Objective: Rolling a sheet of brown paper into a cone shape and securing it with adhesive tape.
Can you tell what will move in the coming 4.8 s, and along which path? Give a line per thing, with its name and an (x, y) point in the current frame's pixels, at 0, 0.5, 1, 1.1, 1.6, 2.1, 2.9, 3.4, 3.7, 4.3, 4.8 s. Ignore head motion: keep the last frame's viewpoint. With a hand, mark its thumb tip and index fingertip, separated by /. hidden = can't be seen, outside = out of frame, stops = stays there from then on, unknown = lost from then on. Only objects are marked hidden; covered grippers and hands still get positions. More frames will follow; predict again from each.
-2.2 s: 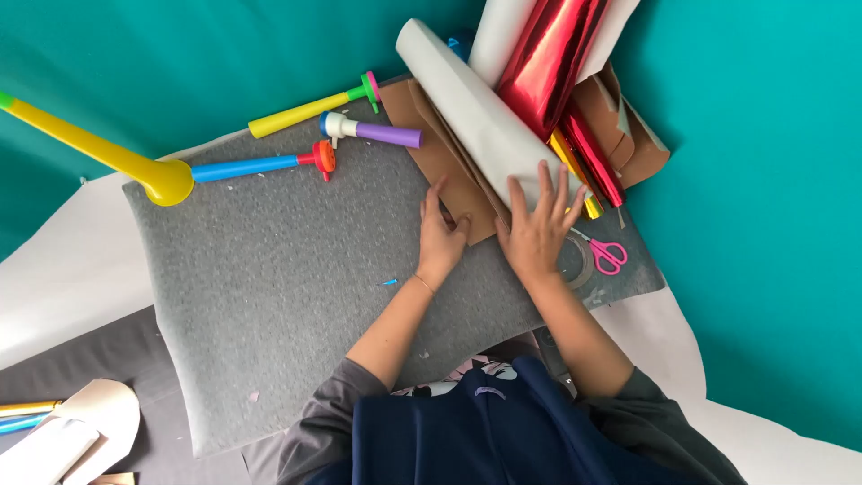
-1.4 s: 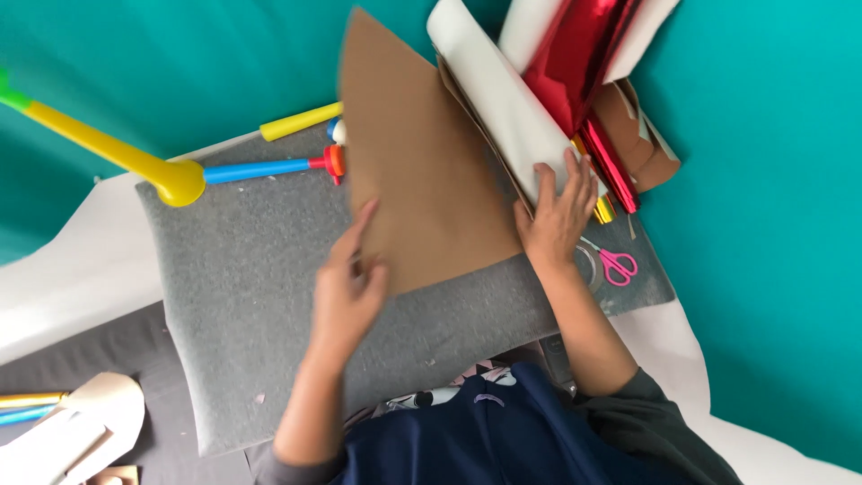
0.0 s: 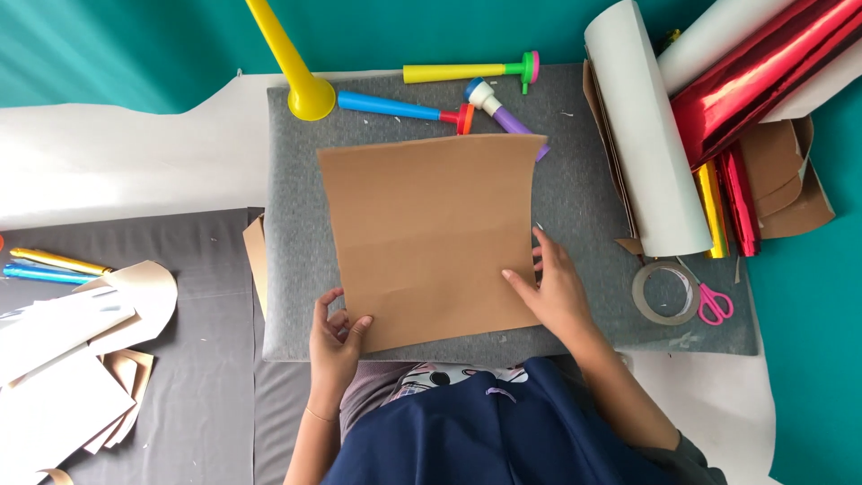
brown paper sheet: (434, 242) (436, 255) (453, 195) (478, 194) (491, 200) (398, 259) (384, 242) (396, 236) (422, 225) (436, 223) (432, 221)
blue toy horn with red mouthpiece: (407, 110) (407, 110) (407, 110) (407, 110) (407, 110) (407, 110) (404, 103) (450, 103) (541, 166) (484, 304) (487, 294)
left hand: (369, 321)/(343, 292) (366, 318)/(351, 300) (397, 327)/(344, 271) (432, 337)/(396, 269) (455, 332)/(441, 265) (352, 362)/(317, 322) (347, 342)/(323, 309) (385, 348)/(377, 312) (435, 356)/(431, 317) (481, 360)/(480, 315) (514, 392)/(499, 329)
right hand: (507, 273)/(538, 232) (533, 268)/(543, 278) (558, 243)/(556, 237) (552, 244)/(548, 236) (540, 252)/(536, 240) (501, 263)/(503, 247) (461, 120)/(453, 101) (488, 136)/(492, 123) (556, 230)/(555, 220) (492, 367)/(503, 309) (506, 348)/(511, 306)

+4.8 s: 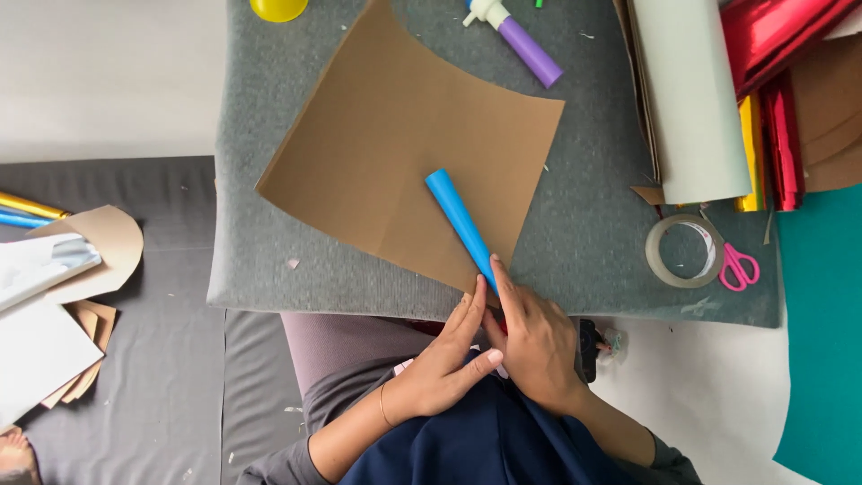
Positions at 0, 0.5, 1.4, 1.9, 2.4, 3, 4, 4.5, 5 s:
brown paper sheet: (411, 148) (384, 198) (392, 187) (400, 176) (394, 131) (408, 134) (354, 145) (296, 178) (275, 144)
blue toy horn with red mouthpiece: (471, 240) (474, 242) (472, 227) (498, 204) (447, 249) (377, 223) (390, 257) (397, 244) (377, 267)
left hand: (496, 354)/(483, 284) (371, 320)/(385, 267) (205, 275)/(283, 224) (332, 270)/(353, 274) (454, 281)/(461, 289) (493, 334)/(421, 259) (347, 269)/(394, 253) (401, 264)/(421, 249) (388, 307)/(407, 232)
right hand: (490, 309)/(499, 257) (535, 284)/(503, 260) (550, 254)/(509, 229) (549, 241)/(537, 215) (486, 312)/(486, 265) (451, 270)/(426, 229) (431, 303)/(434, 251) (451, 280)/(440, 241) (439, 296)/(417, 262)

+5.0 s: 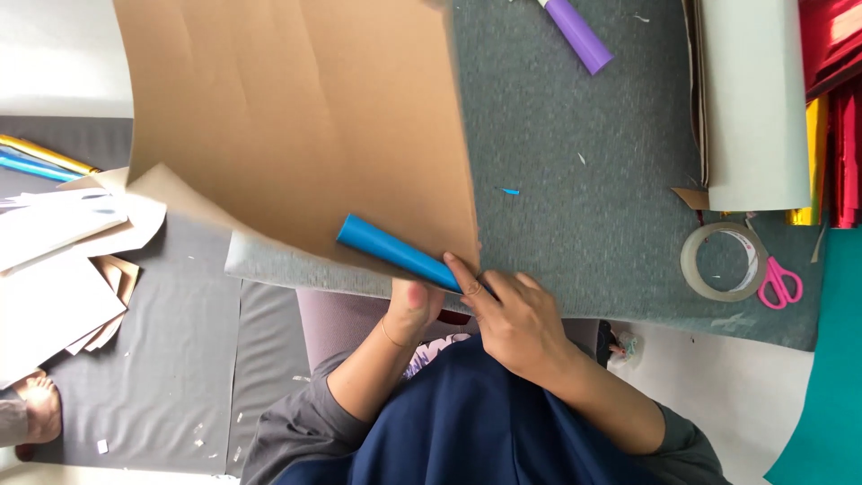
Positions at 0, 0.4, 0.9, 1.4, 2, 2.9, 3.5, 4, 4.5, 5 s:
brown paper sheet: (310, 121) (297, 137) (288, 139) (252, 139) (291, 124) (367, 170) (367, 166) (378, 169) (356, 174) (319, 146)
blue toy horn with red mouthpiece: (411, 260) (456, 274) (480, 265) (490, 297) (485, 294) hidden hidden hidden hidden (552, 252)
left hand: (412, 297)/(436, 222) (405, 215)/(403, 202) (400, 215)/(410, 201) (413, 237)/(424, 221) (407, 211)/(418, 203) (483, 296)/(495, 247) (403, 237)/(406, 192) (279, 174)/(276, 131) (439, 256)/(425, 227) (439, 215)/(427, 205)
right hand: (466, 291)/(446, 255) (451, 285)/(452, 262) (458, 266)/(440, 243) (458, 294)/(447, 267) (457, 271)/(466, 254) (504, 256)/(510, 246) (502, 261)/(514, 250) (504, 256)/(516, 246) (490, 273)/(494, 252) (492, 246)/(477, 230)

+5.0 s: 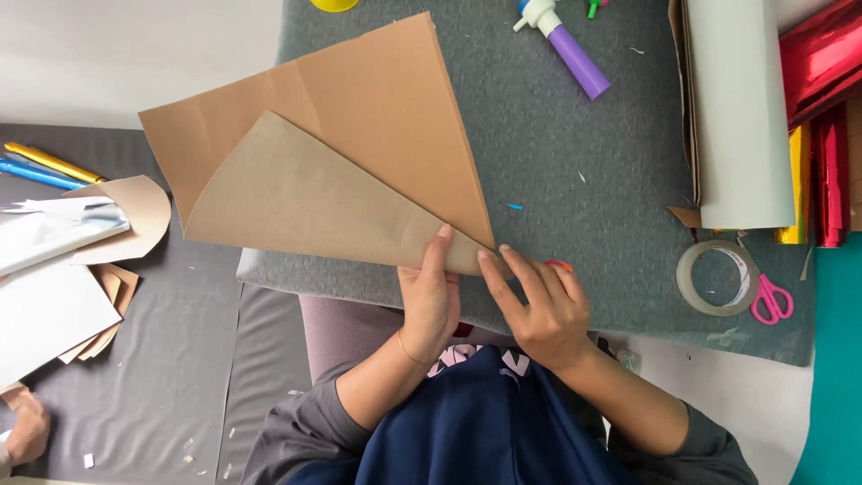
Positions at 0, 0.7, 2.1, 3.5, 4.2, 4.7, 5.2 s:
brown paper sheet: (330, 162) (303, 160) (308, 102) (323, 122) (339, 131) (297, 130) (291, 129)
blue toy horn with red mouthpiece: (555, 267) (526, 275) (496, 325) (496, 293) (504, 304) (503, 289) (506, 297)
left hand: (445, 229)/(432, 219) (461, 235)/(444, 210) (415, 218)/(403, 189) (391, 185)/(410, 133) (409, 194)/(428, 147) (386, 189)/(395, 143) (378, 202)/(400, 156)
right hand: (496, 260)/(482, 244) (491, 265)/(489, 252) (481, 299)/(470, 275) (476, 299)/(488, 262) (539, 285)/(493, 267) (476, 283)/(489, 261) (481, 298)/(478, 270)

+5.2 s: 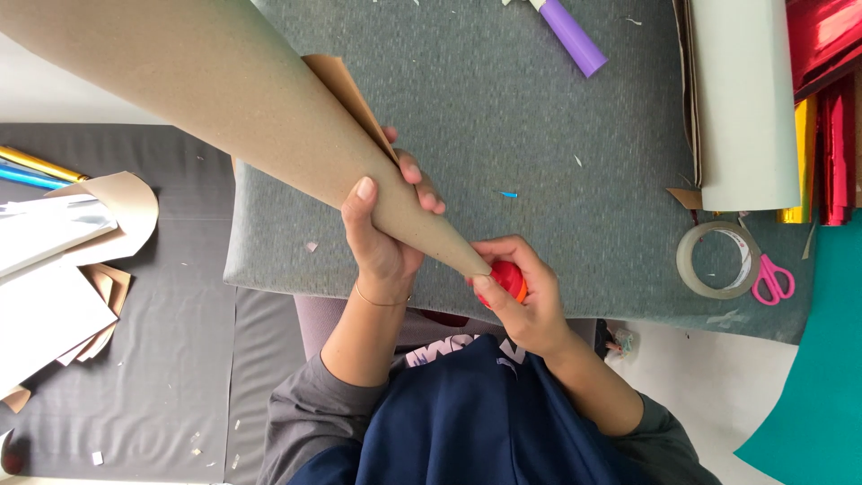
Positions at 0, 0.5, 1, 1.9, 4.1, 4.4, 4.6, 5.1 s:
brown paper sheet: (269, 108) (263, 108) (236, 81) (379, 22) (450, 35) (454, 52) (492, 45) (515, 64)
blue toy horn with red mouthpiece: (501, 279) (491, 265) (491, 255) (473, 248) (453, 260) (453, 260) (465, 262) (461, 270)
left hand: (365, 184)/(388, 134) (384, 173)/(392, 137) (386, 142)/(380, 120) (482, 168)/(490, 130) (481, 182)/(481, 206) (486, 193)/(488, 195) (498, 209)/(483, 175) (486, 191)/(480, 192)
right hand: (476, 280)/(472, 252) (476, 258)/(472, 242) (461, 234)/(463, 213) (475, 227)/(473, 210) unknown

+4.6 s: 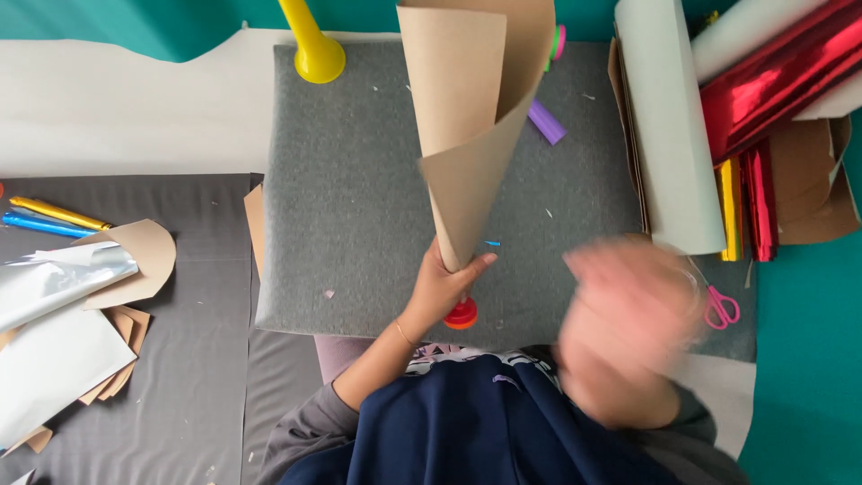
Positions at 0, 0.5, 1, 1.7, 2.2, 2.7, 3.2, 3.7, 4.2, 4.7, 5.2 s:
brown paper sheet: (471, 128) (492, 143) (446, 137) (399, 183) (396, 189) (394, 187) (393, 182) (381, 165) (352, 145) (353, 152) (346, 143)
blue toy horn with red mouthpiece: (461, 310) (458, 316) hidden hidden (515, 276) (522, 287) (515, 288) (502, 293) (517, 278) stops
left hand: (486, 262)/(472, 233) (475, 247)/(470, 245) (470, 238)/(480, 237) (447, 291)/(467, 265) (458, 291)/(470, 254) (463, 290)/(481, 259) (461, 290)/(473, 261) (470, 256)/(472, 238) (481, 238)/(478, 224) (494, 237)/(487, 225) (496, 230)/(494, 221)
right hand: (579, 372)/(626, 319) (506, 227)/(556, 191) (472, 282)/(472, 237) (499, 274)/(487, 253) (508, 293)/(502, 254) (522, 297)/(514, 276) (491, 289)/(496, 276) (477, 288)/(483, 276) (494, 271)/(494, 266) (505, 261)/(497, 256) (493, 258)/(493, 247)

